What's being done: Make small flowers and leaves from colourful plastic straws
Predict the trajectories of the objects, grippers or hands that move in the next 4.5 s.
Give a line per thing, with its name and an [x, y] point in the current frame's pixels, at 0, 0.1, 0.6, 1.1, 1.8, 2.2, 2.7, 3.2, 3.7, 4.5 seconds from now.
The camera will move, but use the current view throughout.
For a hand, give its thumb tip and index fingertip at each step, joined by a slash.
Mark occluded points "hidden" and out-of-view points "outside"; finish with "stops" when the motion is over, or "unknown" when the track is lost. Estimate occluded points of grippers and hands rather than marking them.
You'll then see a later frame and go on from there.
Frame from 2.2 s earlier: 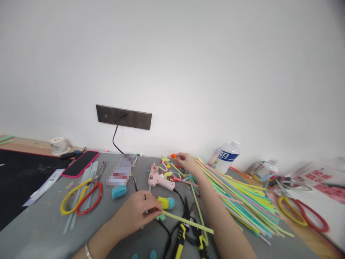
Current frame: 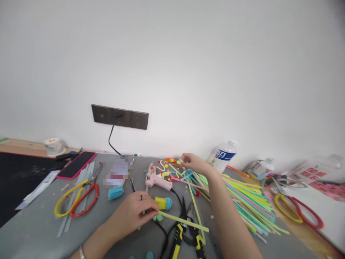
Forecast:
long pale yellow-green straw: [182, 220] [182, 220] [181, 217] [160, 173] [171, 170] [177, 168] stops
short yellow straw piece: hidden hidden hidden hidden hidden hidden [161, 167] [144, 182] [143, 185] [148, 197]
left hand: [156, 210]/[159, 212] [156, 210]/[159, 212] [156, 208]/[158, 210] [147, 188]/[144, 196] [147, 190]/[147, 195] [147, 193]/[151, 202] [146, 187]/[147, 184] [146, 187]/[143, 185] [144, 183]/[143, 186] [152, 199]/[153, 196]
right hand: [181, 166]/[184, 164] [180, 170]/[183, 168] [177, 176]/[182, 177] [178, 174]/[179, 173] unknown

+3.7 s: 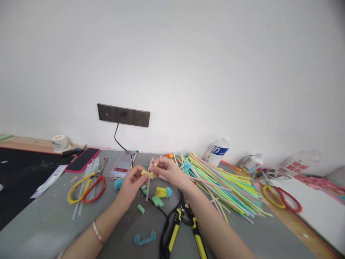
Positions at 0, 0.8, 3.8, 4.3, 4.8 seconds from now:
black and yellow shears: [184, 212] [184, 212] [178, 236] hidden hidden
short yellow straw piece: [147, 173] [151, 184] [161, 192] [168, 212] [159, 189]
left hand: [148, 172]/[146, 175] [155, 186]/[156, 184] [160, 192]/[157, 200] [167, 214]/[163, 219] [159, 190]/[158, 192]
right hand: [149, 169]/[155, 171] [159, 175]/[163, 179] outside/[173, 251] unknown

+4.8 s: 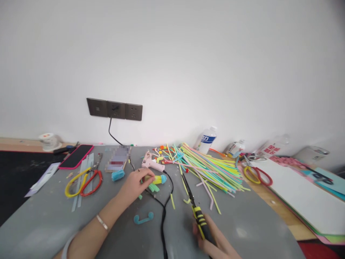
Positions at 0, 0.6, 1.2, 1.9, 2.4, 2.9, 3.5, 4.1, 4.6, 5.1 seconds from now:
pink hot glue gun: [151, 163] [151, 163] [151, 163] [151, 163] [151, 163] [151, 163] [151, 163] [154, 157] [168, 127] [193, 65]
short yellow straw piece: [155, 177] [156, 178] [151, 172] [159, 194] hidden hidden [159, 181] [159, 195] [162, 218] [173, 175]
short yellow straw piece: [172, 201] [172, 201] [171, 199] [169, 200] [174, 187] [174, 175] stops
left hand: [154, 178]/[154, 180] [154, 178]/[156, 179] [149, 173]/[151, 174] [163, 197]/[161, 196] [160, 191]/[160, 186] [155, 181]/[155, 185] [159, 186]/[155, 191] [160, 203]/[155, 203] [160, 231]/[160, 228] [174, 188]/[168, 189]

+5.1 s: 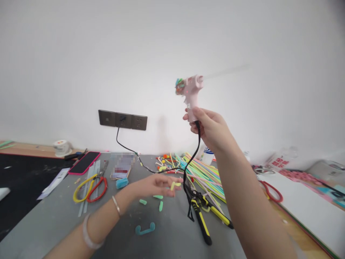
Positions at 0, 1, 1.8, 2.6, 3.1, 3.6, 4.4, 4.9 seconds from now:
pink hot glue gun: [191, 89] [186, 158] [169, 164] [166, 166] [162, 169] [153, 167] [153, 169] [155, 172]
short yellow straw piece: [175, 185] [161, 168] [151, 173] [156, 181] hidden hidden [169, 207] [170, 199]
left hand: [175, 198]/[169, 199] [158, 170]/[157, 171] [149, 176]/[147, 178] [155, 182]/[155, 190] [152, 157]/[152, 159] [153, 150]/[153, 150] [163, 208]/[162, 221] [165, 200]/[164, 205]
right hand: [191, 105]/[185, 118] [185, 168]/[179, 160] [177, 173]/[174, 167] [174, 175]/[170, 171] [172, 177]/[167, 174] [162, 170]/[159, 166] [161, 170]/[157, 166] [163, 171]/[158, 168]

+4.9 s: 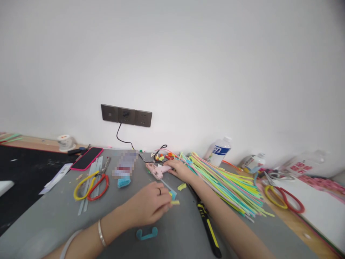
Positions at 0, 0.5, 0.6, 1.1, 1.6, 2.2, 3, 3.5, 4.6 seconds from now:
pink hot glue gun: [158, 170] [160, 169] [159, 170] [159, 170] [159, 170] [161, 173] [163, 176] [164, 173] [164, 173]
short yellow straw piece: [175, 203] [156, 173] [163, 186] [167, 188] [165, 185] hidden hidden [148, 161] [160, 182]
left hand: [169, 203]/[168, 208] [153, 178]/[153, 187] [160, 189]/[164, 192] [164, 190]/[163, 200] [161, 188]/[160, 195] unknown
right hand: [168, 170]/[163, 167] [170, 167]/[162, 165] [170, 168]/[162, 166] [171, 170]/[162, 166] [172, 170]/[162, 167] [172, 170]/[163, 169] [172, 170]/[163, 170] [178, 168]/[167, 163] [162, 181]/[163, 184]

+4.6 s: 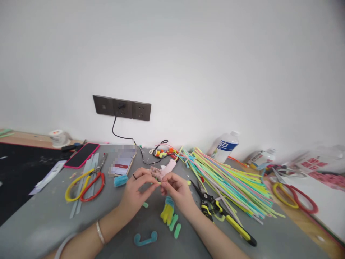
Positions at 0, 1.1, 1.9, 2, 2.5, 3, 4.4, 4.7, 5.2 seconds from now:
short yellow straw piece: [160, 183] [160, 194] [162, 185] [158, 191] [159, 195] [159, 188] stops
left hand: [156, 182]/[157, 186] [161, 195]/[155, 200] [157, 179]/[158, 189] [158, 182]/[156, 191] [163, 195]/[156, 201] [160, 182]/[153, 193] [160, 191]/[156, 198] [160, 190]/[156, 197] [159, 188]/[157, 197]
right hand: [162, 182]/[162, 185] [161, 190]/[163, 194] [167, 183]/[166, 186] [163, 186]/[163, 191] [162, 191]/[161, 195] [163, 189]/[164, 195] [160, 189]/[160, 194] [161, 192]/[160, 195] [158, 190]/[161, 194]

